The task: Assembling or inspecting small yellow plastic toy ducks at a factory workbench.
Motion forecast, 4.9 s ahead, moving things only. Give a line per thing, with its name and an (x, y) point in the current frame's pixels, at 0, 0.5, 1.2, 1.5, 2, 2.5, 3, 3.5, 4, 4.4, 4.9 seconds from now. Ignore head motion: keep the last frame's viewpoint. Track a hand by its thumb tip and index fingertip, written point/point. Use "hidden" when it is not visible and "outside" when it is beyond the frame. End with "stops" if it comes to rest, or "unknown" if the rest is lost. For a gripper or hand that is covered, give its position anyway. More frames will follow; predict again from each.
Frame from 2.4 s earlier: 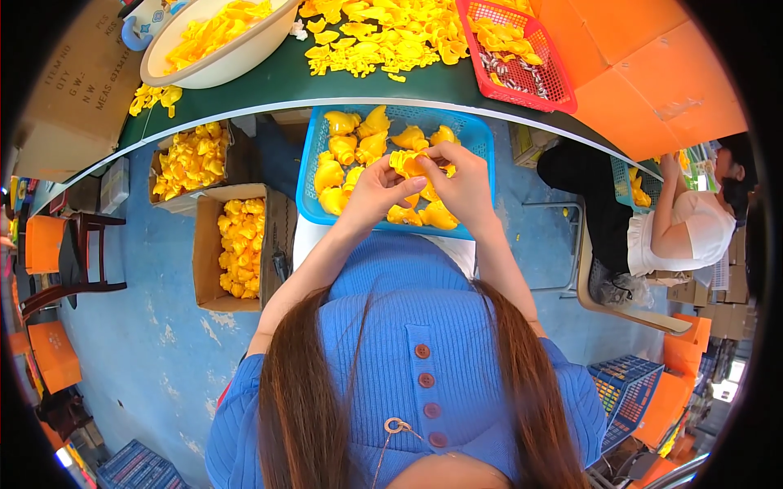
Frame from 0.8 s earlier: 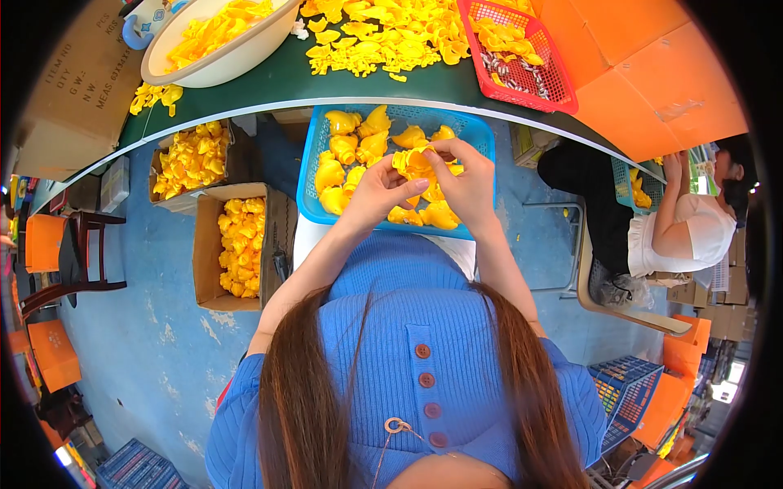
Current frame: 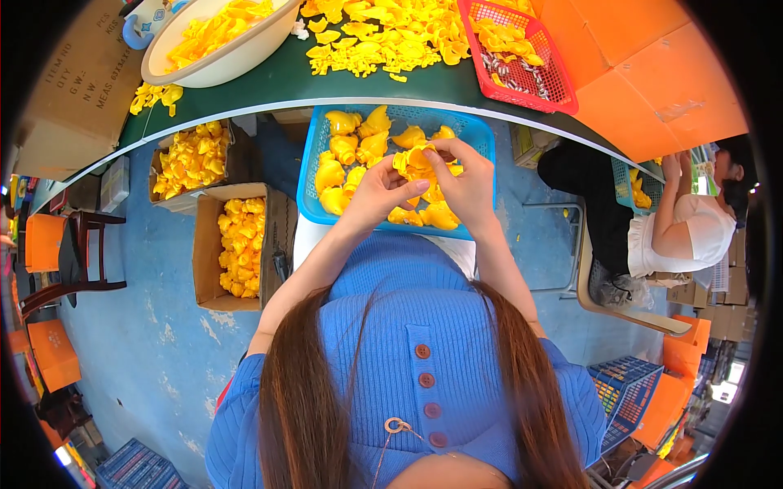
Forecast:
right hand: (430, 155)/(433, 147) (427, 156)/(430, 149) (426, 156)/(429, 149) (426, 156)/(429, 150) (425, 158)/(429, 150) (436, 152)/(439, 144) (438, 151)/(439, 140) (445, 154)/(447, 144) (442, 159)/(440, 152) stops

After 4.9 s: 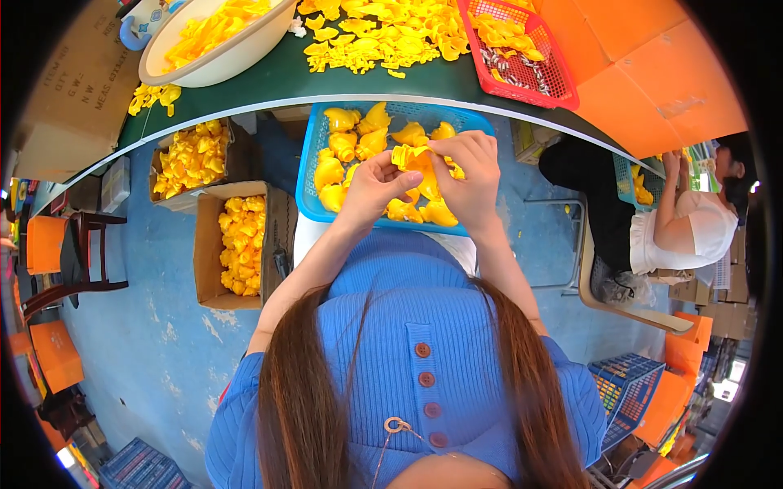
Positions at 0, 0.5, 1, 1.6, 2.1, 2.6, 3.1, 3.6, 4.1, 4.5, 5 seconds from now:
yellow toy duck body with metal pin: (411, 160) (412, 161) (412, 161) (412, 161) (417, 158) (422, 160) (424, 161) (402, 161) (390, 158) stops
left hand: (419, 176)/(418, 161) (420, 177)/(418, 163) (421, 178)/(418, 167) (421, 177)/(417, 167) (418, 177)/(404, 154) (419, 181)/(421, 167) (431, 202)/(420, 163) (419, 181)/(396, 146) (408, 176)/(389, 141) (399, 178)/(384, 140) (399, 177)/(380, 141)
right hand: (437, 155)/(436, 150) (437, 160)/(438, 153) (437, 165)/(440, 157) (434, 162)/(435, 156) (433, 156)/(441, 156) (434, 154)/(439, 156) (434, 149)/(437, 153) (416, 154)/(424, 148) (410, 158)/(418, 150) (409, 163)/(416, 149) (406, 161)/(411, 152)

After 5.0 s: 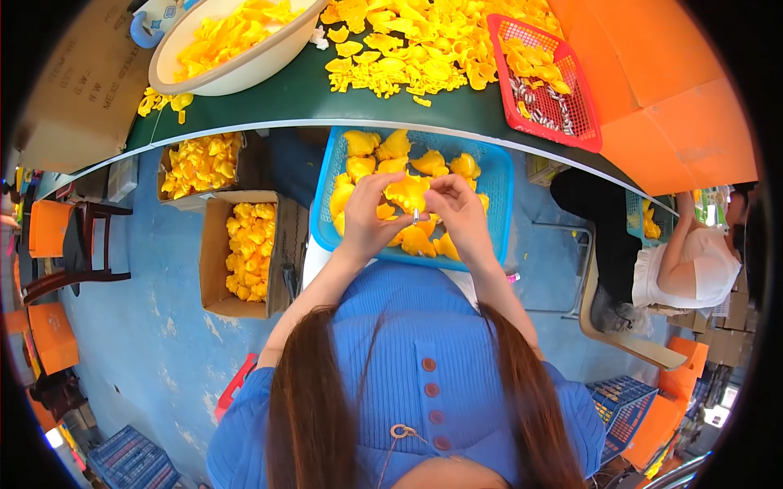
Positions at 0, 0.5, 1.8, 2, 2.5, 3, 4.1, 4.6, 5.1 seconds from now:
yellow toy duck body with metal pin: (407, 193) (418, 205) (418, 216) (429, 224) (428, 232) (418, 229) (399, 145) (409, 148) (408, 148)
yellow plastic duck shell half: hidden hidden hidden (433, 94) (448, 113) (462, 113) (426, 131) (419, 144) (414, 145)
left hand: (417, 213)/(401, 177) (426, 228)/(415, 190) (415, 234)/(425, 202) (430, 245)/(439, 212) (440, 257)/(438, 233) (422, 252)/(425, 229) (419, 175)/(396, 125) (421, 176)/(403, 126) (414, 174)/(403, 125)
right hand: (425, 198)/(431, 188) (426, 84)/(421, 88) (406, 13)/(400, 15) (451, 77)/(448, 79) (456, 81)/(462, 88) (457, 119)/(471, 105) (428, 158)/(429, 116) (422, 168)/(418, 129) (419, 169)/(413, 130)

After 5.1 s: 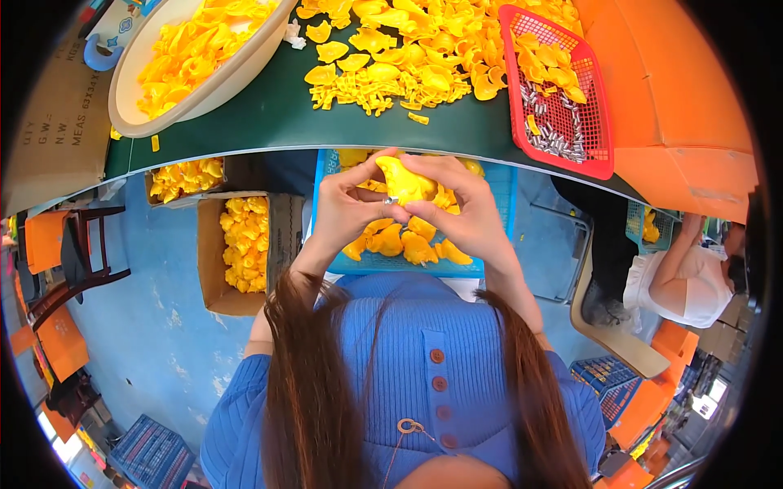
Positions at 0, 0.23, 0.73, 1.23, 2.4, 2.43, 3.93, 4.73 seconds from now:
yellow toy duck body with metal pin: (401, 185) (405, 181) (412, 193) (410, 191) (411, 172) (410, 172) (424, 203) (440, 215)
yellow plastic duck shell half: (409, 181) (409, 177) (416, 189) (411, 190) (413, 173) (413, 172) (424, 203) (440, 213)
left hand: (407, 213)/(396, 152) (404, 194)/(397, 150) (422, 208)/(409, 155) (412, 205)/(404, 168) (412, 201)/(392, 150) (411, 201)/(391, 152) (420, 229)/(409, 172) (447, 242)/(438, 220)
right hand: (414, 212)/(407, 166) (400, 208)/(405, 154) (408, 211)/(418, 168) (405, 226)/(427, 168) (422, 200)/(430, 150) (421, 200)/(429, 151) (416, 233)/(433, 173) (459, 204)/(459, 210)

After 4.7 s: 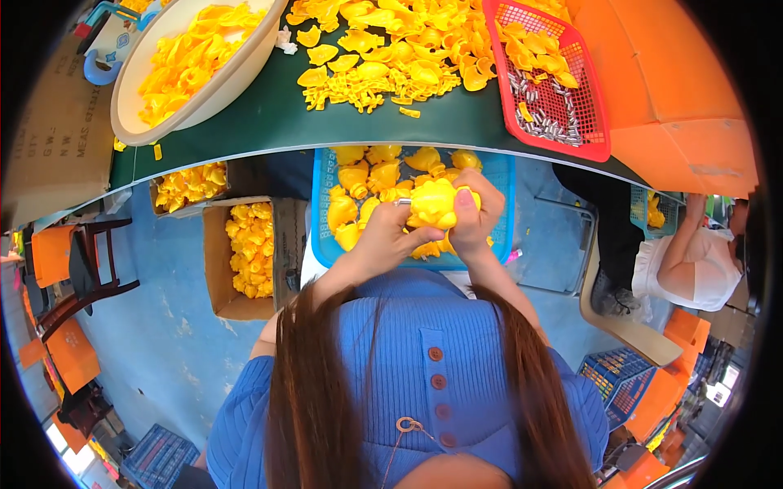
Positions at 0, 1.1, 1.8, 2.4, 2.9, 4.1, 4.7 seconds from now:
yellow toy duck body with metal pin: (436, 204) (410, 178) (405, 176) (405, 176) (405, 176) hidden hidden
yellow plastic duck shell half: (436, 203) (410, 178) (405, 176) (405, 176) (405, 176) hidden hidden
yellow plastic duck shell half: hidden hidden hidden hidden (335, 13) (403, 185) (398, 188)
small yellow plastic piece: hidden hidden hidden hidden hidden (441, 151) (408, 178)
left hand: (444, 231)/(435, 210) (406, 232)/(398, 222) (398, 222)/(399, 216) (359, 47)/(355, 36) (331, 6)/(331, 11) (406, 209)/(393, 166) (404, 206)/(399, 162)
right hand: (453, 192)/(455, 198) (425, 189)/(431, 181) (422, 61)/(422, 57) (424, 59)/(427, 57) (424, 58)/(427, 57) (440, 162)/(441, 152) (415, 179)/(417, 165)

